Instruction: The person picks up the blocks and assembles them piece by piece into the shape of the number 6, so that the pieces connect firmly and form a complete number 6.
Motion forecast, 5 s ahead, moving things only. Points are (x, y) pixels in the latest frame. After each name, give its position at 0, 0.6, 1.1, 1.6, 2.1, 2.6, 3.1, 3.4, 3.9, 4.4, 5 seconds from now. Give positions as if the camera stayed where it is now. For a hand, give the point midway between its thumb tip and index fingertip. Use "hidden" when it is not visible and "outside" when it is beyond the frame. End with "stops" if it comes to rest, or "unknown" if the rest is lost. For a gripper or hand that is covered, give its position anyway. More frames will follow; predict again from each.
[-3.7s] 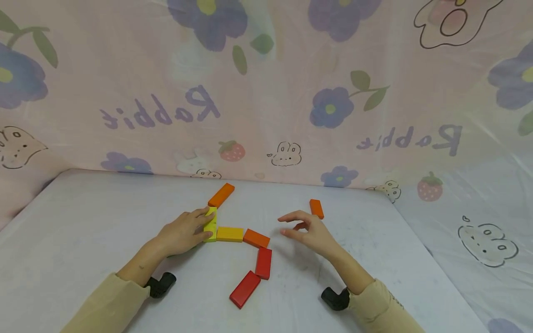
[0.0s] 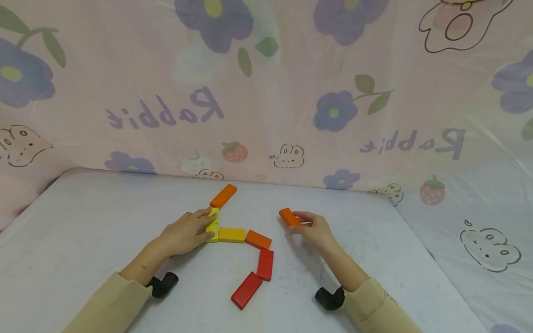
orange rectangular block: (289, 218) (272, 224) (256, 235) (238, 248) (225, 263) (219, 274) (218, 278) (218, 279) (218, 281) stops
right hand: (294, 222) (276, 228) (259, 238) (241, 253) (227, 269) (222, 280) (218, 285) (216, 284) (214, 285) (225, 281) (250, 262)

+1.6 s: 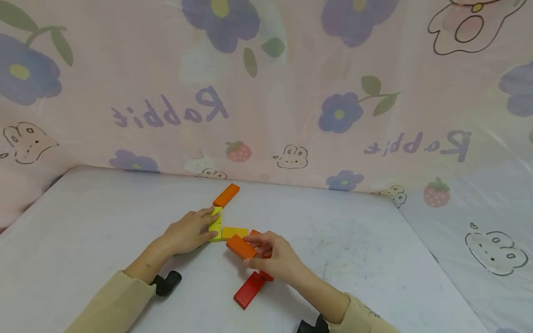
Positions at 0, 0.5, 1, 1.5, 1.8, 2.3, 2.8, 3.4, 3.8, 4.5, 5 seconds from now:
orange rectangular block: (242, 248) (228, 263) (222, 275) (221, 278) (221, 279) (221, 282) (223, 284) stops
right hand: (245, 253) (231, 269) (225, 281) (221, 285) (220, 284) (218, 285) (229, 281) (254, 263) (262, 261) stops

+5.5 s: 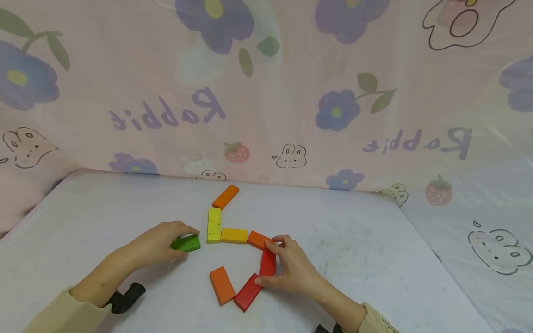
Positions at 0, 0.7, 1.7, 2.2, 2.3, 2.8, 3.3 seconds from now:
green rectangular block: (187, 244) (188, 251) (204, 255) (209, 255) (209, 255) (210, 255) hidden
left hand: (195, 249) (191, 258) (205, 261) (211, 260) (211, 260) (207, 258) unknown

